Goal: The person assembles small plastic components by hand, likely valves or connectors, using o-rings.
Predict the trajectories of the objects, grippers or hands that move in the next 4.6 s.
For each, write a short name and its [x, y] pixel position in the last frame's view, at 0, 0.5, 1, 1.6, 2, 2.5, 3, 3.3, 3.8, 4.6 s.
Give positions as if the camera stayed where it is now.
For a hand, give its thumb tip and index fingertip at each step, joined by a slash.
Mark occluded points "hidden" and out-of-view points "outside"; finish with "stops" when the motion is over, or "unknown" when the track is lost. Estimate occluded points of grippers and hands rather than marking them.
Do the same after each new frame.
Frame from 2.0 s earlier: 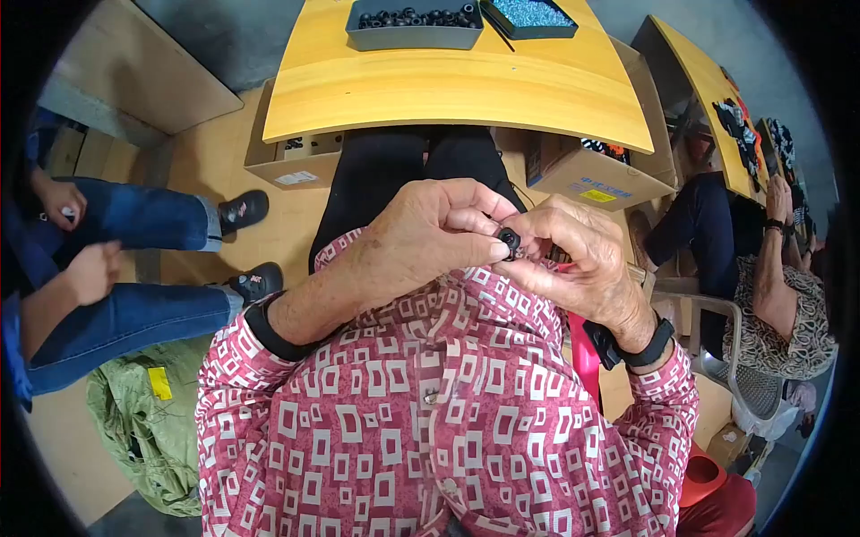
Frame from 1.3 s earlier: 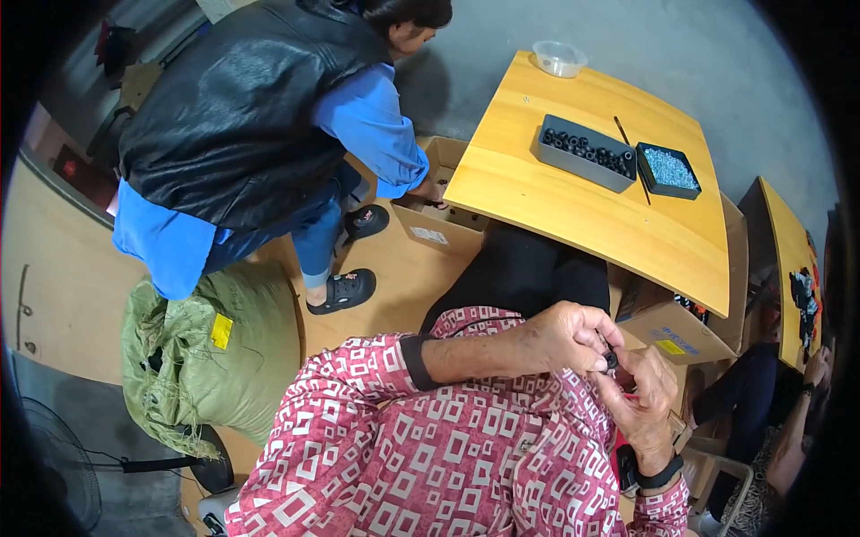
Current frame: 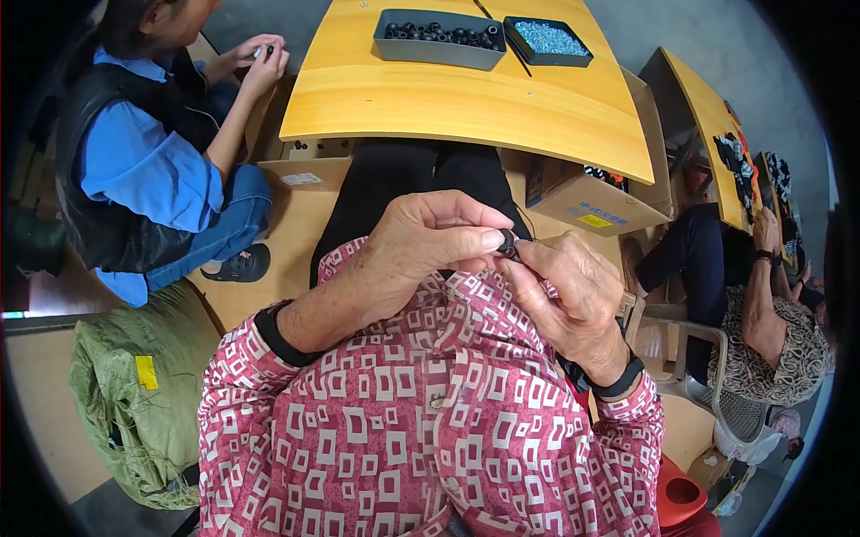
round black plastic valve cap: [507, 242] [499, 246] [493, 276] [485, 287] [490, 292] [497, 260] [499, 275] [497, 258] [483, 235] hidden
left hand: [492, 239]/[504, 224] [487, 247]/[500, 228] [486, 269]/[482, 228] [482, 284]/[478, 240] [488, 290]/[489, 243] [488, 254]/[487, 207] [492, 267]/[496, 218] [488, 252]/[498, 215] [473, 234]/[480, 223] [460, 211]/[465, 213]
right hand: [512, 269]/[526, 257] [511, 265]/[517, 252] [492, 294]/[496, 254] [484, 305]/[488, 262] [488, 305]/[495, 275] [484, 288]/[482, 241] [484, 305]/[485, 255] [493, 276]/[511, 245] [488, 252]/[500, 241] [462, 232]/[471, 222]

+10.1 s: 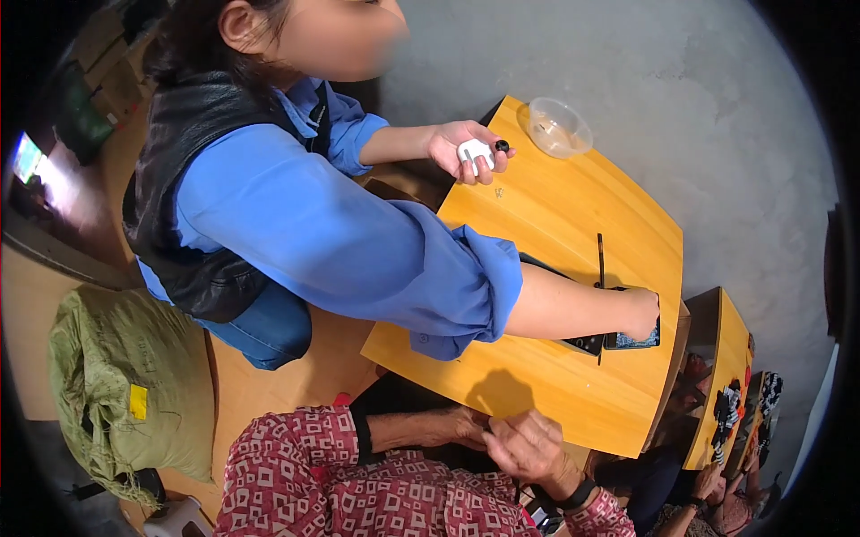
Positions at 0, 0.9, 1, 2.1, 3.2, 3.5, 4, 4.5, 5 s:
small black plastic plug: hidden [512, 367] [511, 366] [508, 355] hidden hidden hidden [484, 351] hidden
left hand: [495, 441]/[506, 433] [496, 451]/[498, 451] [495, 451]/[497, 450] [528, 461]/[532, 462] [510, 466]/[517, 467] [507, 466]/[513, 469] [506, 456]/[508, 459] [509, 453]/[512, 456] [509, 432]/[510, 436]
right hand: [492, 434]/[496, 424] [512, 372]/[517, 369] [512, 372]/[517, 369] [509, 362]/[513, 357] [504, 373]/[508, 361] [498, 373]/[503, 358] [491, 364]/[494, 354] [491, 361]/[492, 350] [494, 357]/[494, 345]

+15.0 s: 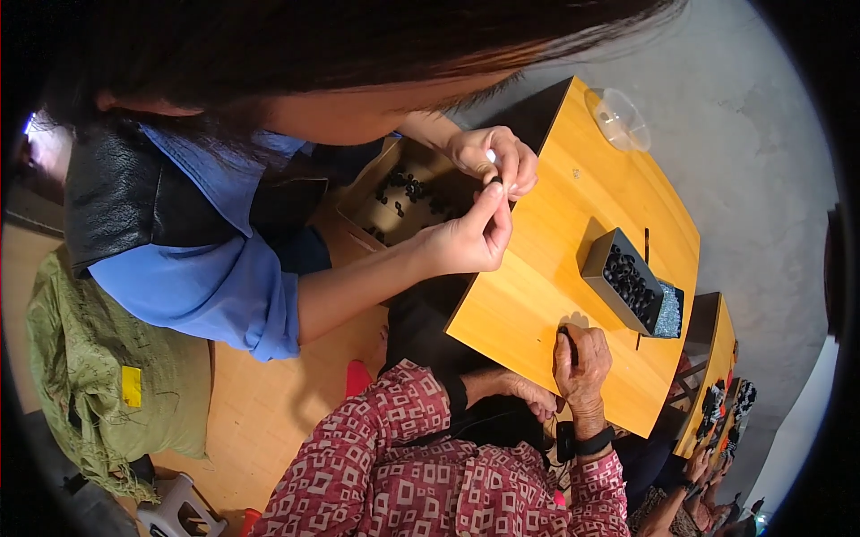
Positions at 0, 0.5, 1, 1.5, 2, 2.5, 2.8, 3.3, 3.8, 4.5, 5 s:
round black plastic valve cap: hidden hidden hidden hidden hidden hidden hidden hidden hidden [577, 380] [574, 319]
small black plastic plug: [562, 329] [563, 327] [567, 329] [569, 329] [568, 328] [568, 327] [575, 324] [575, 324] [575, 324] [589, 332] [604, 299]
left hand: [557, 408]/[552, 413] [558, 407]/[552, 414] [554, 405]/[548, 412] [555, 405]/[549, 412] [554, 406]/[548, 413] [555, 406]/[546, 414] [555, 405]/[551, 410] [531, 413]/[532, 415] [532, 378]/[532, 384] [576, 392]/[585, 385] [571, 329]/[584, 305]

